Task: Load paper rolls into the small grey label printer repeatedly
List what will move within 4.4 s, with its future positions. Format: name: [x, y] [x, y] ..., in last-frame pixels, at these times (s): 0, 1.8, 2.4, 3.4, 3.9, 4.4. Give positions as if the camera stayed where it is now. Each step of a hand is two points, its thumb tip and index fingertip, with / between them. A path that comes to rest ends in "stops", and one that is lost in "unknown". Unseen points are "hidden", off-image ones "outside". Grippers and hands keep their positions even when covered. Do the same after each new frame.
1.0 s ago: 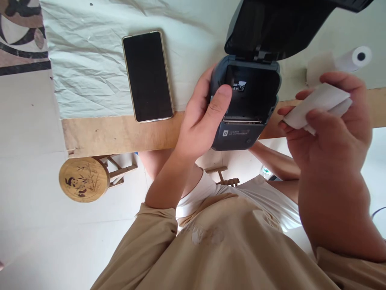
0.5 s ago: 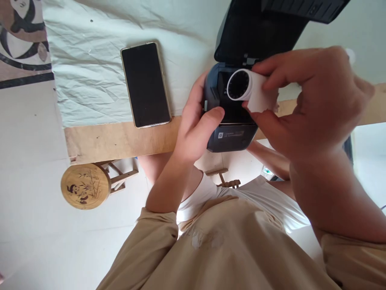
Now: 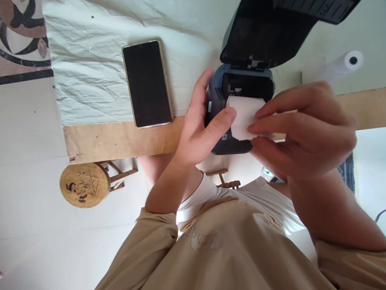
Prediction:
small grey label printer: [240, 105] [245, 102] [245, 104] [246, 103] [248, 107] [252, 101]
thin paper roll with wide black core: [245, 113] [245, 140] [245, 145] [244, 143] [240, 149] [253, 121]
left hand: [235, 126]/[219, 67] [245, 128]/[222, 66] [239, 137]/[220, 64] [217, 90]/[228, 73] [210, 99]/[224, 76] [222, 106]/[226, 72]
right hand: [253, 132]/[252, 130] [262, 125]/[281, 63] [256, 123]/[262, 64] [263, 119]/[272, 64] [251, 146]/[272, 60] [303, 102]/[293, 54]

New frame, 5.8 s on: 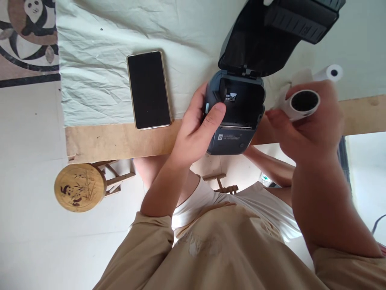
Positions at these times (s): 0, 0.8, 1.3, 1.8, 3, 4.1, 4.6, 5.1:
thin paper roll with wide black core: [297, 103] [248, 59] stops
white paper roll with narrow core: [327, 76] [341, 99] [348, 111] hidden [234, 116] [235, 127] [235, 137] [232, 141]
left hand: [217, 110]/[222, 82] [218, 110]/[223, 81] [217, 111]/[224, 83] [218, 110]/[223, 84] [227, 130]/[211, 75] [234, 132]/[209, 72] [231, 136]/[209, 75] [232, 121]/[223, 77]

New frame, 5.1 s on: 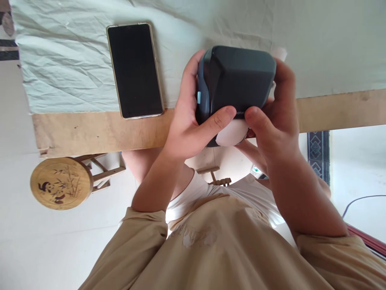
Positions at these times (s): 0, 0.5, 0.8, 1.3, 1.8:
small grey label printer: [235, 90] [234, 91] [233, 93] [227, 88] [228, 87]
white paper roll with narrow core: [232, 133] [232, 133] [232, 132] [231, 126] [227, 125]
left hand: [233, 110]/[225, 56] [227, 105]/[218, 56] [230, 105]/[216, 56] [217, 119]/[200, 53] [214, 114]/[207, 61]
right hand: [245, 112]/[263, 62] [244, 111]/[261, 61] [246, 109]/[256, 65] [296, 82]/[299, 63] [246, 105]/[239, 79]

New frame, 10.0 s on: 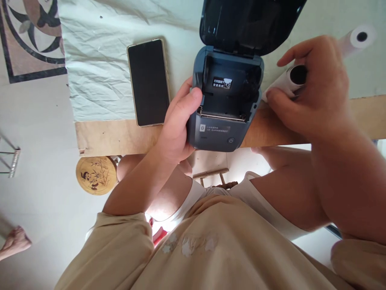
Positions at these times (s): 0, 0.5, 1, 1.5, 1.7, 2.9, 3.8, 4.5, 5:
small grey label printer: [226, 99] [227, 99] [227, 99] [224, 99] [225, 98] [232, 101] [236, 97] [234, 99] [234, 100]
thin paper roll with wide black core: [286, 82] [302, 76] [271, 79] [239, 82] [233, 90] [236, 104] [229, 135] [228, 135] [225, 135]
left hand: [194, 80]/[217, 71] [203, 81]/[220, 81] [209, 80]/[218, 78] [211, 85]/[220, 78] [210, 83]/[222, 80] [229, 122]/[224, 83] [221, 94]/[222, 81] [188, 79]/[222, 86] [184, 78]/[209, 97]
right hand: [275, 94]/[276, 65] [292, 86]/[297, 50] unknown

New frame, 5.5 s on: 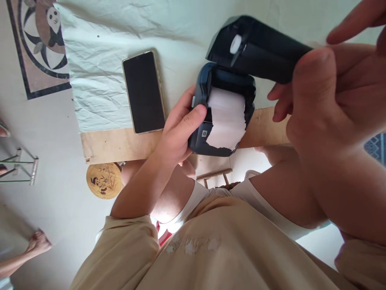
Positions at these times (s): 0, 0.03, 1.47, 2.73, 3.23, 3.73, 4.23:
small grey label printer: [222, 109] [222, 109] [217, 109] [216, 109] [217, 110] [213, 113] [214, 110]
thin paper roll with wide black core: [227, 111] [227, 111] [305, 68] [275, 72] [275, 72] hidden hidden
white paper roll with narrow core: hidden hidden hidden [329, 44] [292, 64] [238, 92] [230, 88]
left hand: [202, 99]/[218, 94] [202, 99]/[219, 94] [192, 89]/[210, 92] [198, 92]/[210, 87] [198, 94]/[210, 85] stops

